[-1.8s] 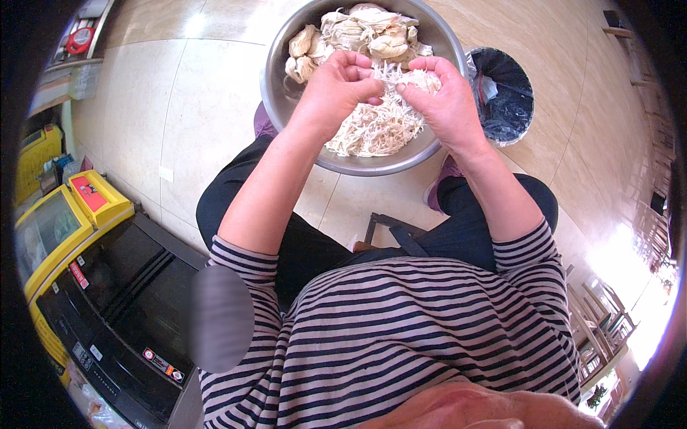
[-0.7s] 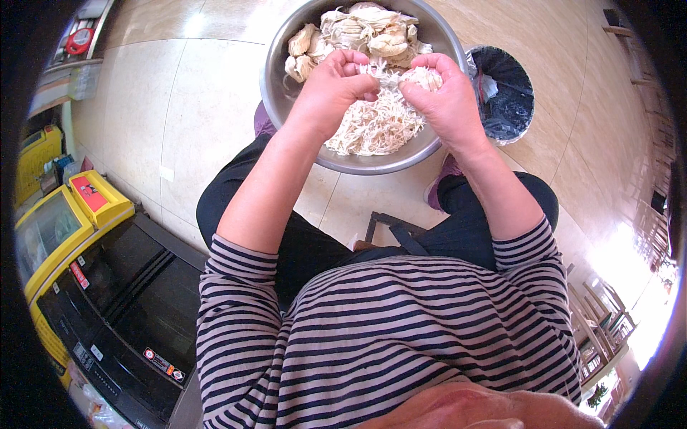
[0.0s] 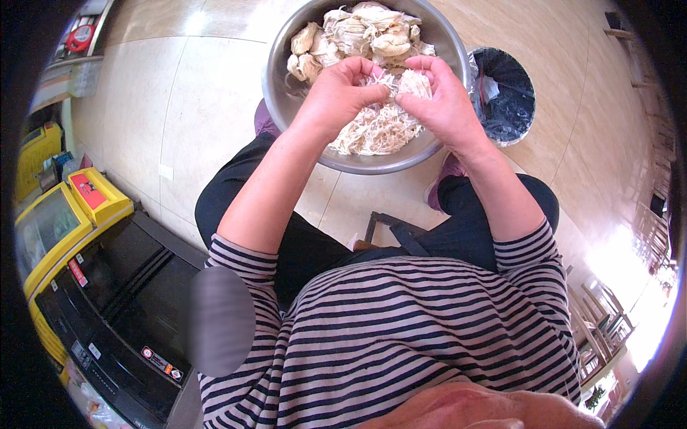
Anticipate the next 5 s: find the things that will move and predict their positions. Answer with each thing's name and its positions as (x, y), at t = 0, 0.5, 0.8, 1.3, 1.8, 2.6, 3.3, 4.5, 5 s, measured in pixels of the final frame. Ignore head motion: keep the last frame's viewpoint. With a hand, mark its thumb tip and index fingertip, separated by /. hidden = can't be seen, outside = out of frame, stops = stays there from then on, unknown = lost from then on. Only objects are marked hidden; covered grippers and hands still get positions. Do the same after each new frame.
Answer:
left hand: (390, 86)/(384, 79) (388, 92)/(383, 82) (388, 94)/(382, 84) (383, 84)/(374, 76) (385, 92)/(378, 83) (381, 91)/(377, 76) (392, 101)/(386, 88) (386, 82)/(383, 82) (390, 86)/(385, 85)
right hand: (399, 95)/(407, 66) (400, 94)/(407, 72) (402, 89)/(409, 70) (401, 89)/(408, 71) (399, 94)/(407, 74) (395, 93)/(404, 75) (408, 98)/(406, 71) (403, 82)/(402, 78) (401, 88)/(397, 87)

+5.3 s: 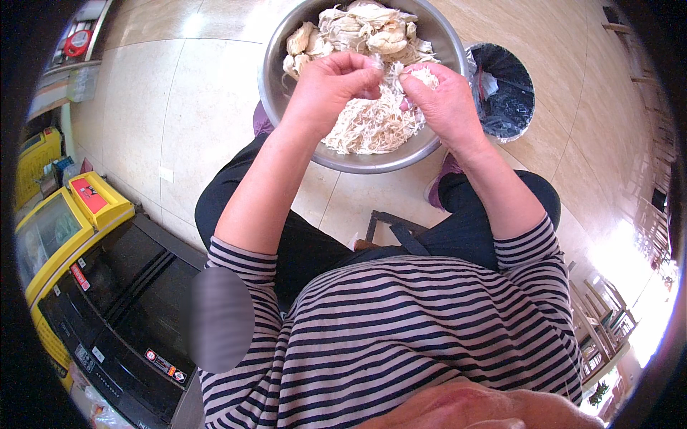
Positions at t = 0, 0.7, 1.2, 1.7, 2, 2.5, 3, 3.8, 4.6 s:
left hand: (378, 73)/(375, 74) (385, 81)/(384, 78) stops

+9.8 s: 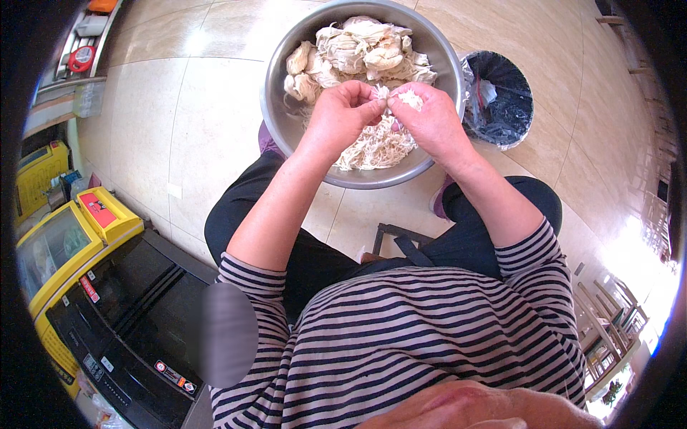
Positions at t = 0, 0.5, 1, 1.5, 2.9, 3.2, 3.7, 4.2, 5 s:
left hand: (383, 102)/(380, 102) (375, 93)/(373, 92) (374, 94)/(370, 91) (377, 99)/(375, 97) (380, 104)/(378, 101) (377, 101)/(375, 101) (380, 102)/(378, 100) (381, 100)/(379, 100) (377, 112)/(382, 93)

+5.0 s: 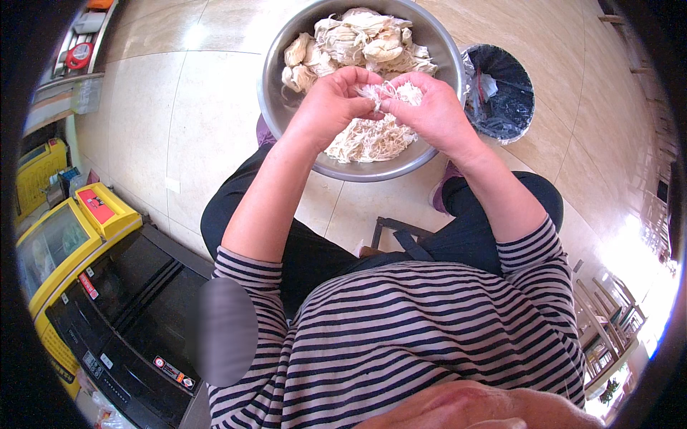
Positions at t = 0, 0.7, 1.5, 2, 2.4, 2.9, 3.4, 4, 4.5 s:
partly shredded piece of cooked chicken: (403, 94) (401, 94) (425, 87) (402, 93) (404, 95) (402, 89) stops
left hand: (376, 104)/(381, 85) (374, 99)/(374, 82) (355, 85)/(352, 77) (395, 109)/(383, 89) (388, 95)/(386, 88) (376, 87)/(377, 78) (376, 88)/(372, 75) stops
right hand: (386, 100)/(390, 89) (389, 99)/(388, 98) (402, 75)/(397, 75) (411, 61)/(383, 73) (404, 67)/(382, 75) (384, 86)/(382, 87) (390, 81)/(387, 82) (392, 91)/(390, 95) (386, 90)/(388, 88)

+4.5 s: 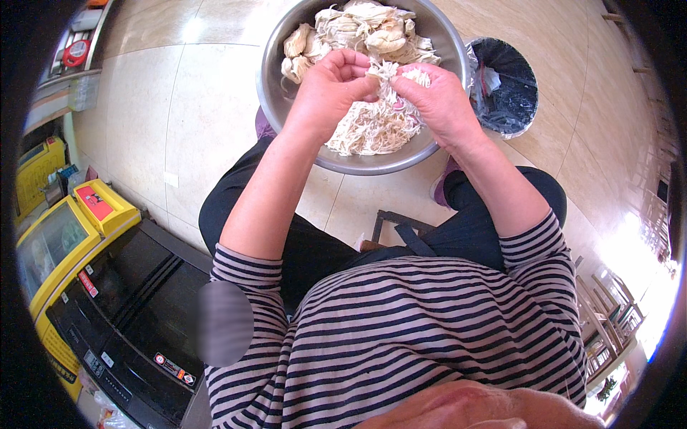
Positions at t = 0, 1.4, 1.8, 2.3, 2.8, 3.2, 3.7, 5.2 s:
left hand: (377, 80)/(371, 64) (380, 80)/(373, 67) (376, 82)/(371, 73) (381, 86)/(376, 79) (380, 84)/(374, 76) (378, 82)/(371, 77) stops

